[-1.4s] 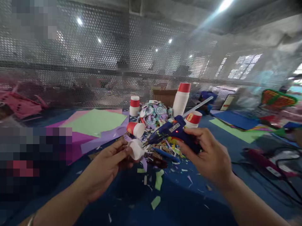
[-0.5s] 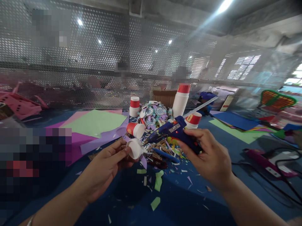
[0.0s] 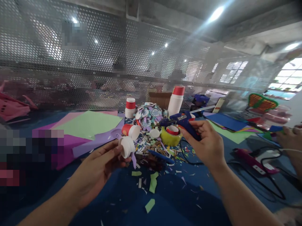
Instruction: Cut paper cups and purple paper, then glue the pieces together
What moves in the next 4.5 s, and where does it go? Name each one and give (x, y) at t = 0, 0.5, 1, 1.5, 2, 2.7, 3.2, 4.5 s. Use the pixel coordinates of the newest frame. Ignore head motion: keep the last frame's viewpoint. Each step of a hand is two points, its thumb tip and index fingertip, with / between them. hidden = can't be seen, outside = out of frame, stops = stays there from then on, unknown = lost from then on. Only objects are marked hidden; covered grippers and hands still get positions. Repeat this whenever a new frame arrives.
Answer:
blue hot glue gun: (182, 122) (188, 124) (186, 127) (187, 133) stops
white cut paper cup base with purple strip: (127, 148) (128, 149) (106, 134) (124, 145) (127, 148) (130, 155) (133, 167) (137, 177)
left hand: (127, 148)/(126, 147) (128, 148)/(126, 146) (106, 136)/(102, 134) (120, 145)/(121, 145) (124, 146)/(126, 145) (128, 150)/(131, 148) (136, 155)/(139, 158) (143, 164)/(148, 165)
right hand: (182, 131)/(190, 125) (189, 128)/(196, 127) (186, 131)/(190, 127) (153, 178)/(154, 172) (156, 184)/(154, 177) (156, 167)/(154, 169) (148, 170)/(148, 165) (148, 182)/(152, 174)

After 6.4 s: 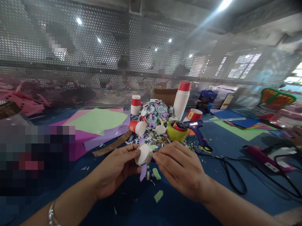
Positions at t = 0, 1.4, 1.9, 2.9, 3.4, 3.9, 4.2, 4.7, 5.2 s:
blue hot glue gun: (195, 127) (195, 127) (195, 127) (195, 127) (195, 127) (195, 127) (195, 126) (194, 124) (203, 120)
white cut paper cup base with purple strip: (143, 155) (144, 156) (145, 159) (153, 153) (153, 150) (139, 139) (134, 135) (133, 136) (141, 148)
right hand: (159, 162)/(152, 158) (161, 159)/(156, 154) (160, 160)/(153, 154) (159, 150)/(158, 148) (158, 148)/(158, 145) (179, 131)/(179, 129) (197, 123)/(198, 124) (189, 129)/(195, 129) (192, 126)/(196, 124)

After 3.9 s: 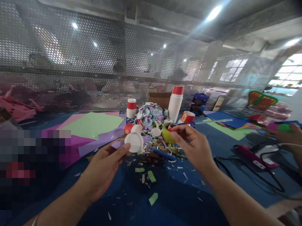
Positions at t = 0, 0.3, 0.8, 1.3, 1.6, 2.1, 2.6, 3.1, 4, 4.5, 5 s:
blue hot glue gun: (187, 127) (188, 129) (187, 127) (195, 123) (183, 131) (180, 138) (179, 139) (180, 140) (180, 141) stops
white cut paper cup base with purple strip: (134, 143) (129, 139) (128, 140) (136, 152) (136, 153) (137, 154) (137, 155) (136, 154) (137, 155) stops
left hand: (131, 142)/(134, 139) (123, 139)/(128, 134) (123, 140)/(128, 137) (136, 152)/(137, 147) (139, 155)/(138, 150) (140, 157)/(138, 154) (138, 158)/(137, 154) (139, 158)/(138, 154) (140, 157)/(139, 157) (136, 157)/(138, 156) (134, 158)/(139, 157)
right hand: (172, 133)/(172, 132) (190, 125)/(190, 127) (183, 131)/(188, 131) (185, 128)/(189, 126) (177, 141)/(178, 135) (178, 150)/(180, 147) (178, 150)/(179, 150) (178, 154)/(186, 159) (180, 152)/(195, 158) (180, 152)/(190, 158) (177, 156)/(186, 162)

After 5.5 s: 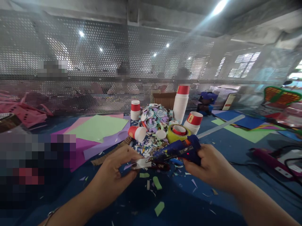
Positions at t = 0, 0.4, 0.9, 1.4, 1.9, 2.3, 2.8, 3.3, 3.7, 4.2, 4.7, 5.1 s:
blue hot glue gun: (184, 148) (183, 149) (184, 150) (198, 128) (196, 126) (194, 136) stops
white cut paper cup base with purple strip: (143, 164) (142, 165) (141, 166) (133, 151) (133, 151) (136, 156) (134, 159) (137, 164) (137, 164) (142, 170) (145, 175) (146, 179)
small light green paper piece: hidden hidden hidden hidden hidden hidden hidden hidden (159, 182) (157, 170) (155, 174) (154, 178)
left hand: (135, 167)/(145, 165) (136, 167)/(144, 168) (137, 168)/(144, 169) (133, 152)/(135, 147) (133, 153)/(131, 148) (132, 155)/(134, 153) (130, 157)/(129, 156) (133, 160)/(133, 159) (132, 162)/(134, 161) (141, 172)/(140, 164) (144, 179)/(140, 174) (139, 183)/(141, 179)
right hand: (184, 160)/(199, 168) (184, 159)/(200, 168) (184, 159)/(201, 168) (191, 139)/(201, 147) (194, 132)/(198, 132) (199, 128)/(202, 126) (160, 182)/(154, 176) (158, 179)/(158, 181) (158, 175)/(157, 180) (158, 166)/(160, 169) (155, 168)/(159, 170) (153, 172)/(158, 174)

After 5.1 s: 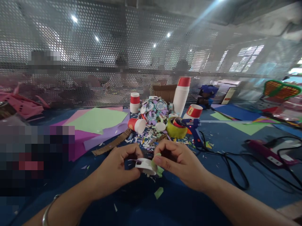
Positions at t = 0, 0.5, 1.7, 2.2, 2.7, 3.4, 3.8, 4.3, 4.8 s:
white cut paper cup base with purple strip: (146, 166) (147, 168) (141, 155) (142, 153) (147, 159) (152, 166) stops
small light green paper piece: (154, 165) (156, 163) (140, 143) (137, 143) (142, 148) (148, 155) stops
small light green paper piece: hidden hidden hidden hidden (166, 151) (159, 162) hidden hidden hidden
left hand: (138, 170)/(141, 167) (138, 171)/(141, 169) (141, 157)/(137, 152) (143, 159)/(137, 152) (147, 162)/(141, 164) (151, 168)/(146, 172) stops
right hand: (153, 159)/(158, 161) (151, 163)/(156, 162) (162, 166)/(156, 164) (163, 167)/(161, 169) (164, 146)/(167, 148) (157, 155)/(159, 155) (157, 155)/(159, 156) (157, 157)/(157, 154) (156, 156)/(157, 153)

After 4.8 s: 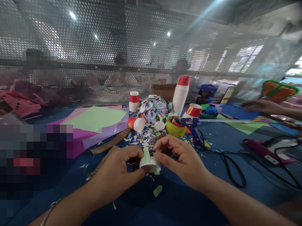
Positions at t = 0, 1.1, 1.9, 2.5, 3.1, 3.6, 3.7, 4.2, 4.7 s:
white cut paper cup base with purple strip: (150, 165) (150, 165) (150, 165) (148, 157) (143, 156) (139, 145) (140, 145) (136, 142) (137, 145)
small light green paper piece: (147, 154) (147, 155) (147, 155) (141, 146) (132, 151) hidden hidden hidden hidden
small light green paper piece: hidden (157, 153) (157, 154) (150, 143) (139, 142) hidden hidden hidden hidden
left hand: (150, 167)/(143, 172) (149, 166)/(143, 171) (148, 168)/(143, 171) (149, 160)/(145, 147) (147, 157)/(143, 149) (142, 144)/(138, 139) stops
right hand: (155, 155)/(155, 152) (153, 156)/(153, 151) (153, 158)/(153, 151) (154, 158)/(155, 142) (154, 152)/(154, 146) (144, 161)/(148, 160) (143, 165)/(146, 166) (146, 161)/(151, 167) (153, 159)/(158, 164)

